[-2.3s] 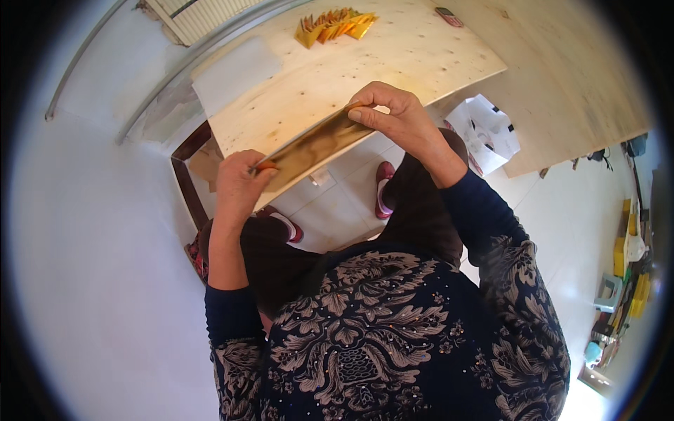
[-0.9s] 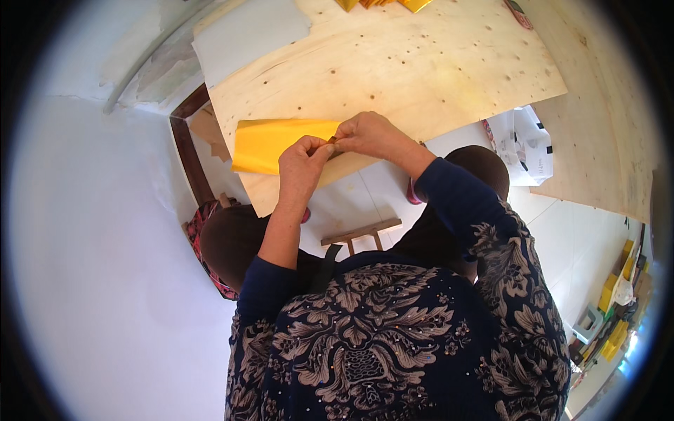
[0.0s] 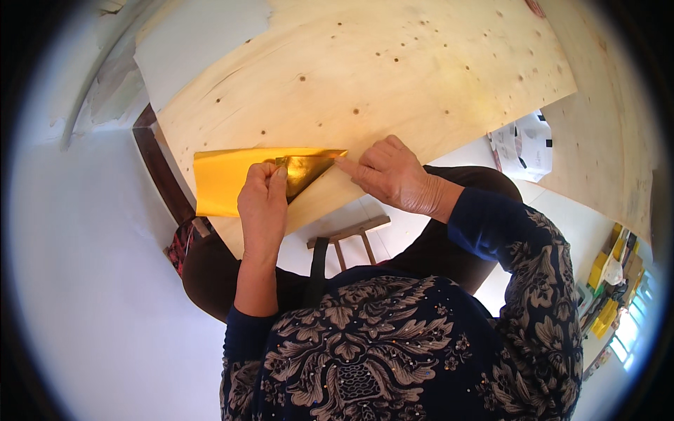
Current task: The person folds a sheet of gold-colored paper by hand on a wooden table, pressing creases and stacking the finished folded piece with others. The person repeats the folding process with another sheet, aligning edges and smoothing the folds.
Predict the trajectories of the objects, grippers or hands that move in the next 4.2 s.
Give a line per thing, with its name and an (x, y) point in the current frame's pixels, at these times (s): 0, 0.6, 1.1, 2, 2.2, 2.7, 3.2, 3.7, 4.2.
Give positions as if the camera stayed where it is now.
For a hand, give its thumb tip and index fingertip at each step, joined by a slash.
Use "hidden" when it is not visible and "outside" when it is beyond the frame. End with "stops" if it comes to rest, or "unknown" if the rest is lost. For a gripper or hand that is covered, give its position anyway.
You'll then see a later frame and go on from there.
gold foil paper sheet: (263, 177) (262, 176) (261, 174) (257, 176) (257, 176) (255, 176) (238, 176) (250, 175) (251, 174)
left hand: (280, 170)/(276, 175) (274, 165)/(274, 170) (275, 164)/(273, 170) (278, 159)/(270, 166) (278, 157)/(268, 165) (278, 155)/(264, 161) (276, 151)/(263, 152) (323, 217)/(295, 185) (316, 220)/(287, 190)
right hand: (364, 179)/(340, 163) (356, 181)/(338, 158) (354, 180)/(337, 157) (356, 176)/(339, 153) (355, 176)/(338, 152) (357, 171)/(344, 150) (291, 153)/(287, 148) (291, 152)/(289, 148) (284, 191)/(278, 176)

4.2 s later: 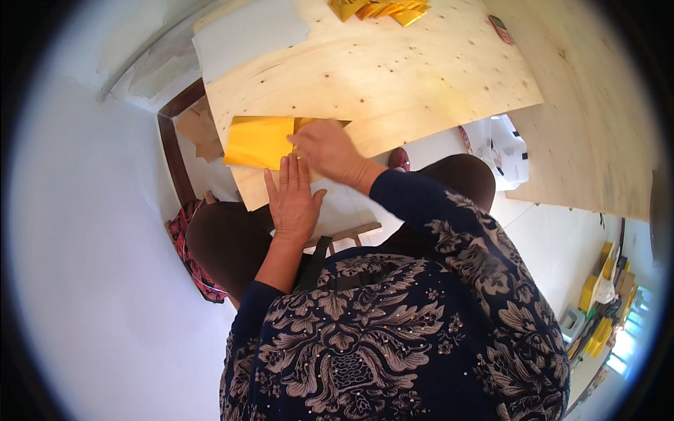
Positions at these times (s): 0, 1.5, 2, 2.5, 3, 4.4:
gold foil paper sheet: (276, 141) (297, 145) (317, 176) (336, 177) (337, 197) (309, 146)
left hand: (320, 192)/(301, 161) (295, 185)/(298, 185) (280, 185)/(274, 188) (270, 188)/(265, 189) (273, 199)/(267, 199) (324, 114)/(329, 105)
right hand: (301, 155)/(298, 144) (334, 193)/(338, 193) (360, 153)/(382, 99) (377, 160)/(375, 140) (386, 176)/(392, 171) (333, 120)/(344, 124)

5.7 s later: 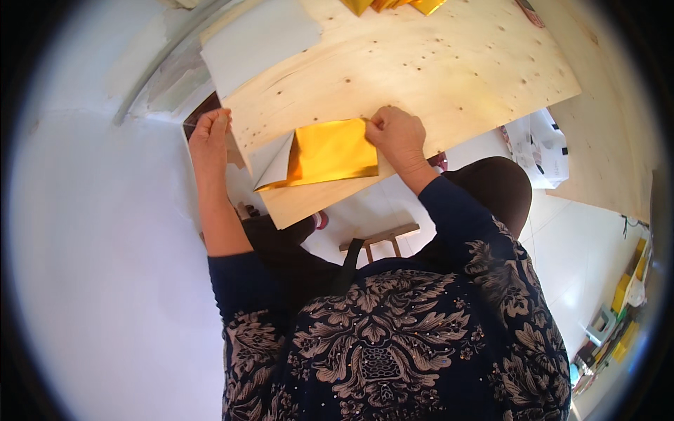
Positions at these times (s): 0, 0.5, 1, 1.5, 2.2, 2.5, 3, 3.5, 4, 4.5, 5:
left hand: (231, 116)/(235, 111) (293, 150)/(285, 145) (296, 155)/(297, 138) (298, 162)/(297, 149) (304, 164)/(282, 137) (308, 161)/(293, 131) (314, 157)/(305, 137) (364, 189)/(365, 165) (346, 165)/(343, 162) (319, 143)/(321, 147) (325, 152)/(325, 156)
right hand: (371, 124)/(377, 128) (371, 122)/(379, 126) (373, 121)/(378, 121) (290, 134)/(294, 128) (295, 132)/(293, 126) (359, 119)/(356, 116) (364, 135)/(354, 126) (372, 153)/(364, 149) (370, 141)/(362, 131) (366, 140)/(357, 124) (388, 173)/(372, 160)

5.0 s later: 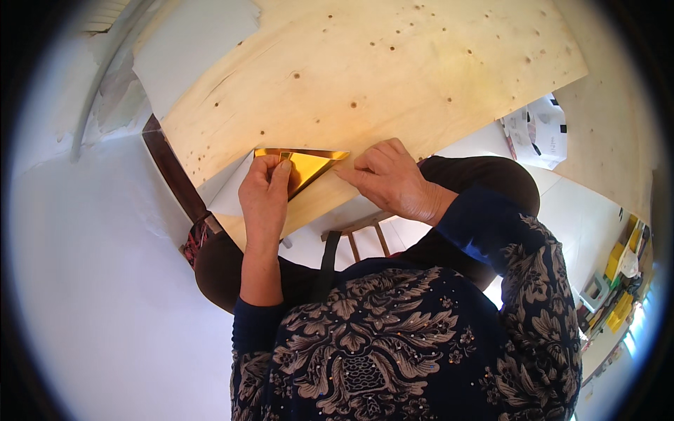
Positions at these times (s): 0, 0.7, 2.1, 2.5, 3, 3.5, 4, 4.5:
gold foil paper sheet: (282, 173) (278, 177) (419, 356) (420, 358) (433, 358) (436, 354) (446, 353) (450, 351)
left hand: (284, 163)/(286, 166) (318, 197)/(313, 189) (449, 357)/(441, 340) (448, 357)/(435, 341) (455, 358)/(449, 344) (458, 348)/(449, 332) (454, 349)/(442, 335) (434, 341)/(427, 328)
right hand: (361, 182)/(339, 172) (351, 172)/(343, 175) (460, 344)/(456, 326) (457, 351)/(455, 332) (467, 349)/(466, 333) (465, 349)/(471, 333) (475, 352)/(480, 335) (484, 361)/(486, 344)

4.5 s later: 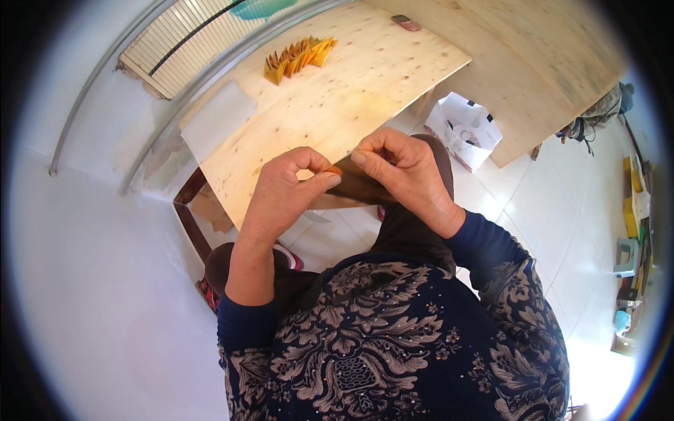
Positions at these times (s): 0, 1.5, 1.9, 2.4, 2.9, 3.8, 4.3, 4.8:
gold foil paper sheet: (350, 186) (270, 178) (264, 176) stops
left hand: (334, 180)/(327, 174) (301, 199)/(297, 182) (290, 189)/(288, 186) (274, 178)/(275, 182) (273, 176)/(271, 182) stops
right hand: (355, 159)/(360, 159) (314, 159)/(318, 153) (312, 160)/(311, 159) (307, 160)/(312, 161) (306, 158)/(313, 159) (306, 162)/(313, 159) (306, 171)/(299, 159) (312, 179)/(306, 163)

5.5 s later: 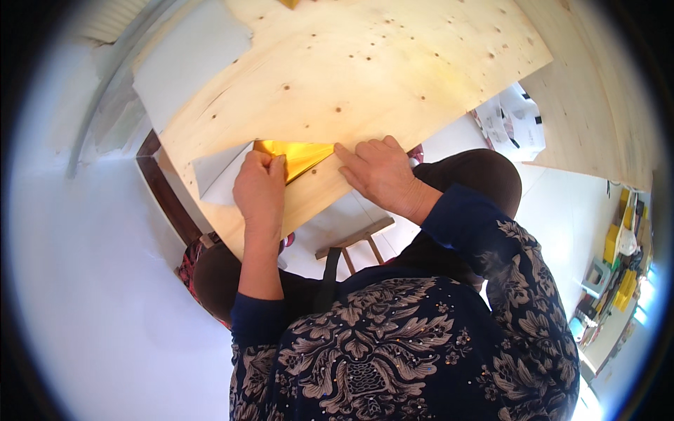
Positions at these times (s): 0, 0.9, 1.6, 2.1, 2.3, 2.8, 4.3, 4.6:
gold foil paper sheet: (263, 164) (253, 168) (252, 170) (258, 168) (258, 165) (257, 166) (320, 177) (322, 187)
left hand: (280, 158)/(269, 166) (300, 184)/(282, 156) (315, 211)/(279, 182) (313, 216)/(278, 186) (309, 217)/(273, 187) (309, 220)/(277, 184) (293, 205)/(293, 206) (276, 202)/(265, 189)
right hand: (347, 171)/(341, 149) (288, 158)/(284, 148) (278, 176)/(271, 155) (296, 200)/(286, 161) (297, 198)/(286, 160) (303, 189)/(289, 158) (350, 163)/(348, 172) (349, 177)/(353, 180)

